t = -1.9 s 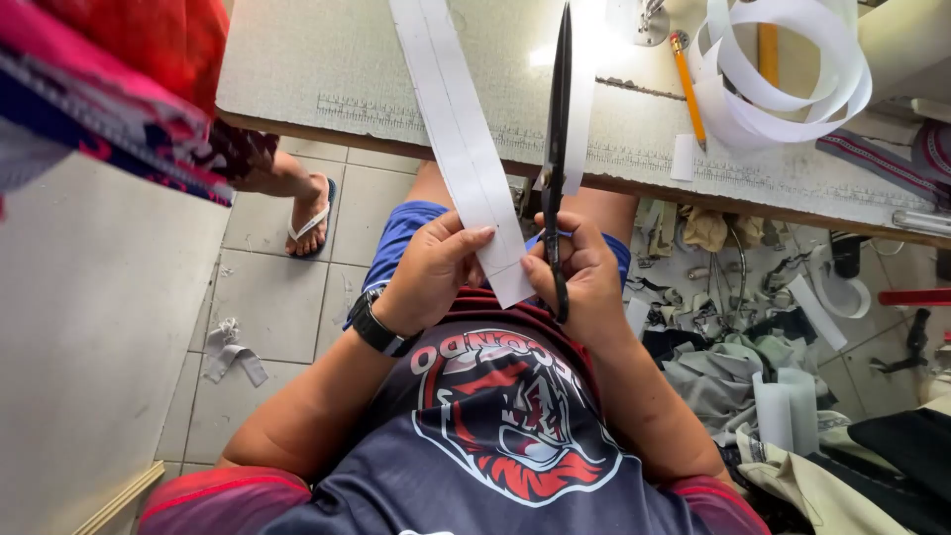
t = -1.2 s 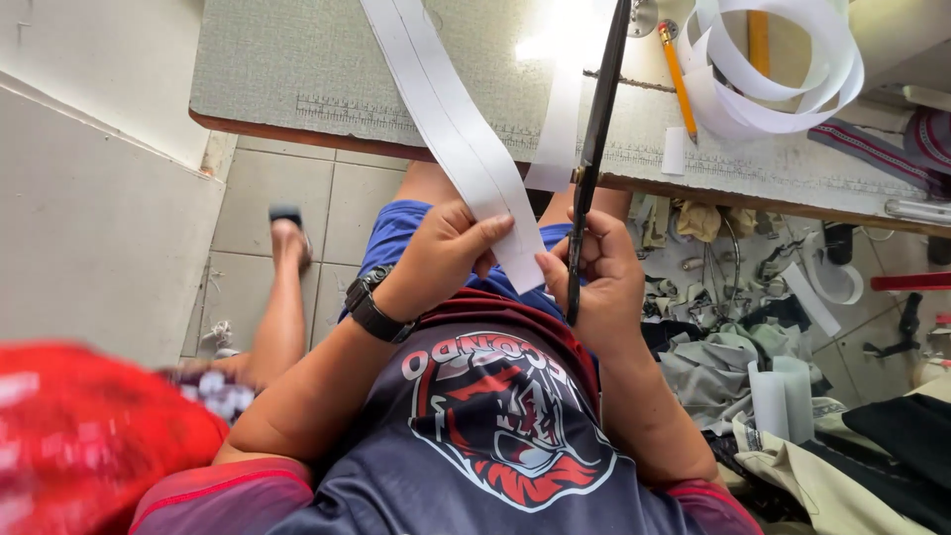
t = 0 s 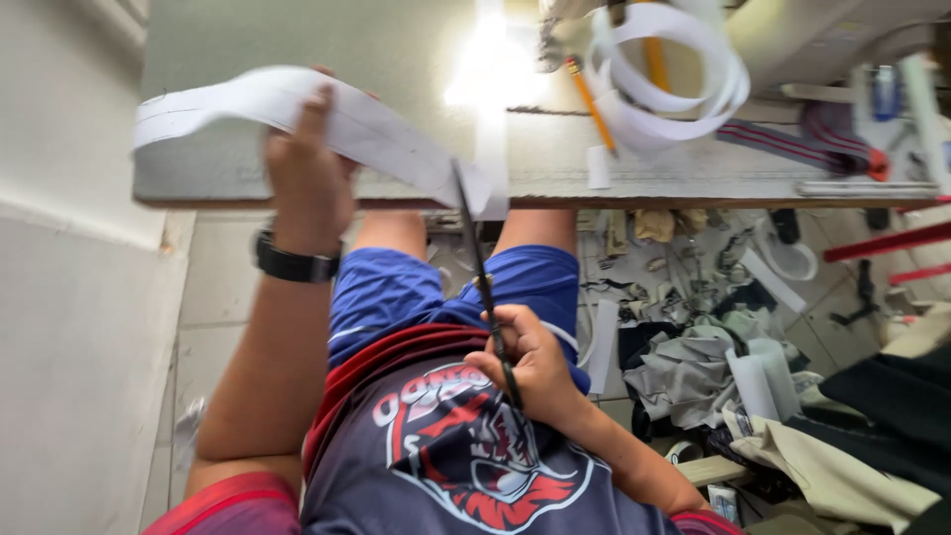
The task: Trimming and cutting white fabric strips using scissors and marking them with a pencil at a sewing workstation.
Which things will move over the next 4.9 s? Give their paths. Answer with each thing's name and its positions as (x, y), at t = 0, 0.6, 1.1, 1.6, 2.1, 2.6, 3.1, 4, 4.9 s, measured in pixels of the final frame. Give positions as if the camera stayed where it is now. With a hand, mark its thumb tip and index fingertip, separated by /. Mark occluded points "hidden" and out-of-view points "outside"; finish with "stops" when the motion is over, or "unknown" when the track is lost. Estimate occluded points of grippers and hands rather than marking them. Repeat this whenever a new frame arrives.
black tailor scissors: (484, 282) (481, 288) (464, 293) (477, 308) (483, 306) (483, 306) (477, 310) (479, 305) (478, 302)
pencil-marked white fabric strip: (305, 101) (356, 41) (356, 81) (362, 129) (364, 146) (365, 147) (351, 155) (365, 149) (374, 149)
left hand: (327, 90)/(322, 70) (391, 117)/(393, 119) (406, 183)/(409, 200) (408, 204)/(414, 215) (413, 213)/(427, 224) (415, 219)/(428, 230) (403, 227)/(411, 241) (417, 239)/(428, 250) (425, 254)/(422, 273)
right hand: (469, 359)/(486, 320) (470, 359)/(481, 324) (462, 369)/(472, 327) (473, 396)/(480, 337) (474, 394)/(482, 332) stops

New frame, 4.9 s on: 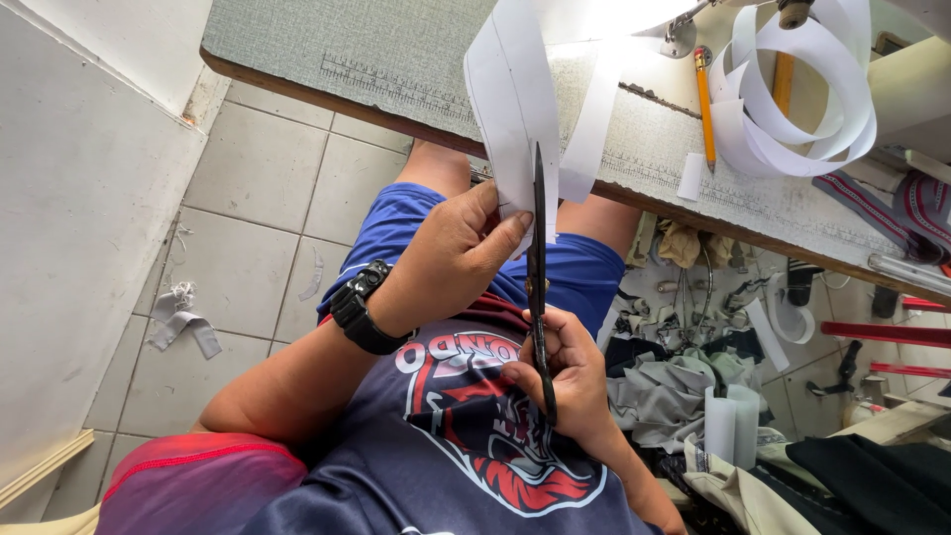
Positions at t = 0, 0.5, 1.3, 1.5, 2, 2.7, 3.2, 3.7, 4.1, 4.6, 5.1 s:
black tailor scissors: (538, 279) (542, 278) (546, 277) (546, 275) (546, 275) (536, 280) (585, 268) (615, 301) (563, 333) (518, 295) (501, 285)
pencil-marked white fabric strip: (510, 82) (529, 79) (546, 78) (544, 78) (548, 77) (536, 82) (610, 92) (657, 74) (543, 144) (471, 162) (471, 139)
narrow white fabric strip: (596, 110) (596, 110) (596, 110) (596, 110) (596, 110) (631, 144) (662, 173) (644, 111) (626, 47) stops
left hand: (523, 216)/(511, 234) (530, 235)/(511, 256) (535, 251)/(519, 269) (535, 250)/(516, 268) (545, 232)/(531, 252) (525, 150)/(512, 181) (574, 182)/(602, 144) (572, 36)/outside (572, 1)/outside (371, 161)/(427, 214) (461, 165)/(475, 146)
right hand: (504, 364)/(527, 313) (506, 364)/(528, 310) (510, 362)/(532, 310) (509, 358)/(532, 309) (509, 359)/(534, 313) (502, 363)/(527, 316) (540, 344)/(565, 306) (564, 384)/(591, 329) (539, 421)/(562, 356) (495, 379)/(517, 321) (480, 371)/(498, 319)

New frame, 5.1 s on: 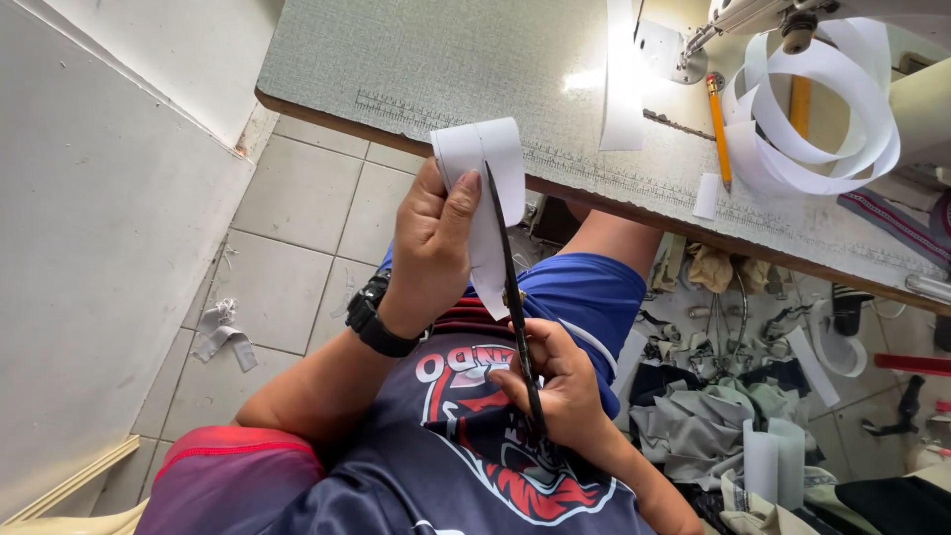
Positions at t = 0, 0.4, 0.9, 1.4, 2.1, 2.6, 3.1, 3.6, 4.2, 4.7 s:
left hand: (471, 179)/(485, 162) (491, 196)/(509, 182) (491, 193)/(512, 187) (498, 190)/(513, 178) (483, 158)/(496, 153) (498, 188)/(508, 186) (499, 180)/(514, 170) (480, 157)/(498, 157) (499, 183)/(512, 159) (501, 180)/(518, 157)

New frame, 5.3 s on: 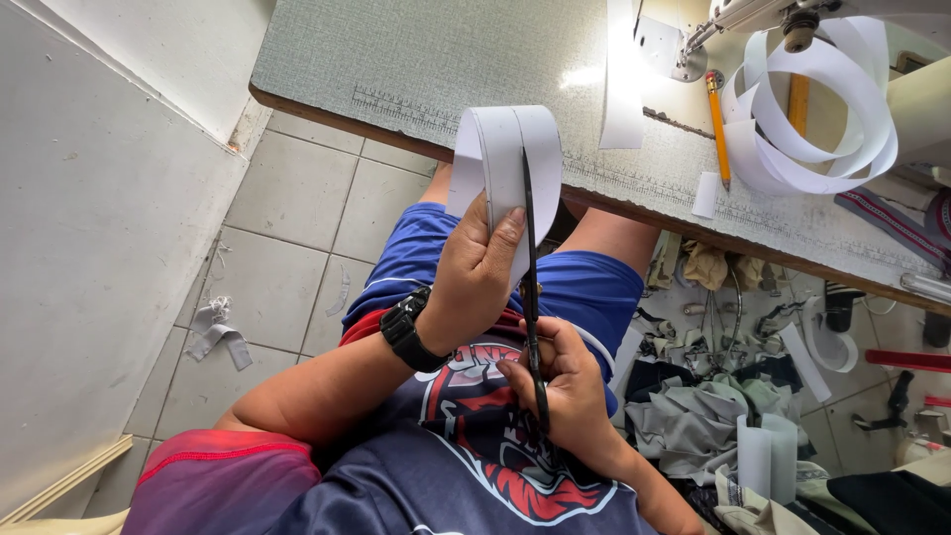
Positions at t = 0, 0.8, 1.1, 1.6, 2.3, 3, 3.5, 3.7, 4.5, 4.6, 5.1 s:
pencil-marked white fabric strip: (505, 152) (499, 148) (499, 146) (513, 151) (496, 133) (501, 147) (501, 148) (500, 148) (492, 150) (501, 177) (502, 214)
left hand: (517, 212)/(533, 204) (505, 188)/(523, 165) (505, 188)/(523, 173) (519, 215)/(538, 205) (500, 160)/(522, 152) (492, 148)/(510, 140) (508, 183)/(522, 186) (503, 175)/(511, 196) (501, 172)/(519, 169) (494, 157)/(497, 180) (495, 166)/(508, 169)

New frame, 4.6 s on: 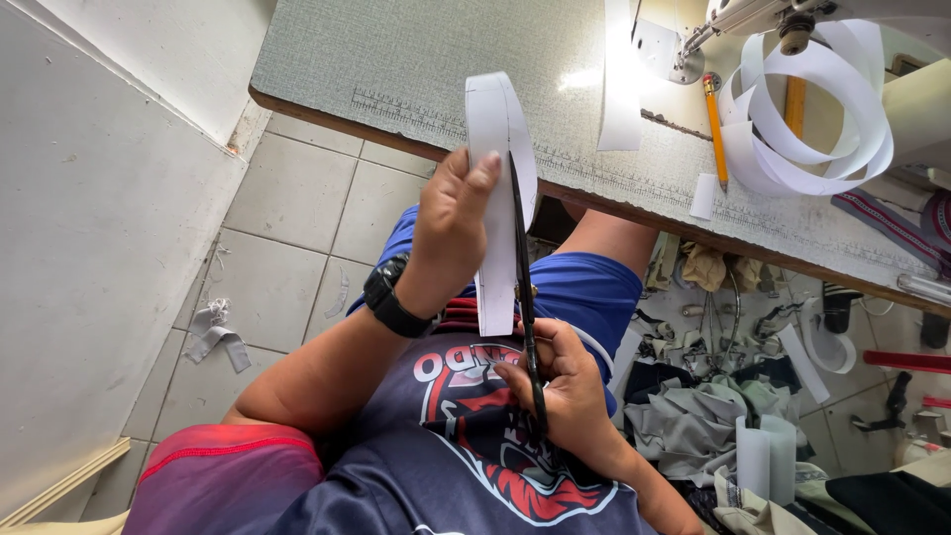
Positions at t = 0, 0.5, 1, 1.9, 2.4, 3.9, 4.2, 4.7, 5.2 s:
black tailor scissors: (526, 293) (522, 294) (521, 294) (524, 293) (531, 288) (546, 293) (548, 291) (546, 290) (538, 285)
pencil-marked white fabric strip: (499, 178) (501, 216) (502, 223) (504, 236) (509, 258) (521, 282) (517, 282) (507, 293) (517, 283)
left hand: (493, 158)/(496, 181) (494, 167)/(506, 171) (498, 183)/(498, 202) (496, 174)/(484, 207) (509, 192)/(494, 224) (534, 195)/(510, 227) (536, 193)/(512, 225) (534, 205)/(518, 232) (533, 200)/(549, 216)
right hand: (499, 368)/(516, 333) (496, 369)/(514, 330) (495, 367)/(511, 332) (495, 368)/(512, 332) (502, 363)/(522, 328) (511, 369)/(536, 324) stops

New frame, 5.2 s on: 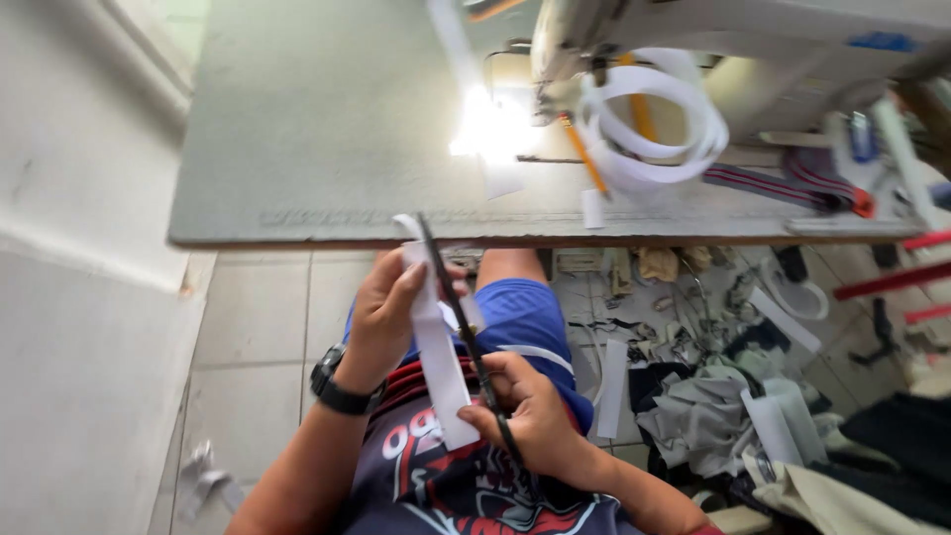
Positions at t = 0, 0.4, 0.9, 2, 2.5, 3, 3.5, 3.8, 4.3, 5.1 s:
black tailor scissors: (467, 333) (488, 334) (520, 301) (556, 303) (554, 292) (528, 278) (535, 283) (529, 293) (487, 334) (489, 328)
pencil-marked white fabric strip: (434, 339) (416, 336) (465, 416) (416, 340) (378, 360) (436, 320) (435, 321) (398, 264) (378, 242) (381, 255)
thin white fabric offcut: (470, 309) (451, 267) (472, 277) (456, 286) (456, 286) hidden hidden hidden hidden hidden
left hand: (423, 265)/(445, 273) (385, 245)/(388, 250) (484, 362)/(469, 381) (500, 376)/(516, 294) (481, 339)/(473, 360) (468, 332)/(470, 362) (484, 341)/(483, 366) (436, 270)/(431, 276) (419, 241)/(424, 238) (432, 257)/(438, 253)
right hand: (462, 414)/(473, 370) (476, 416)/(490, 362) (492, 368)/(515, 320) (507, 357)/(535, 314) (506, 350)/(534, 306) (486, 348)/(512, 306) (494, 353)/(516, 307) (492, 367)/(515, 318) (476, 432)/(482, 361) (473, 422)/(485, 355)

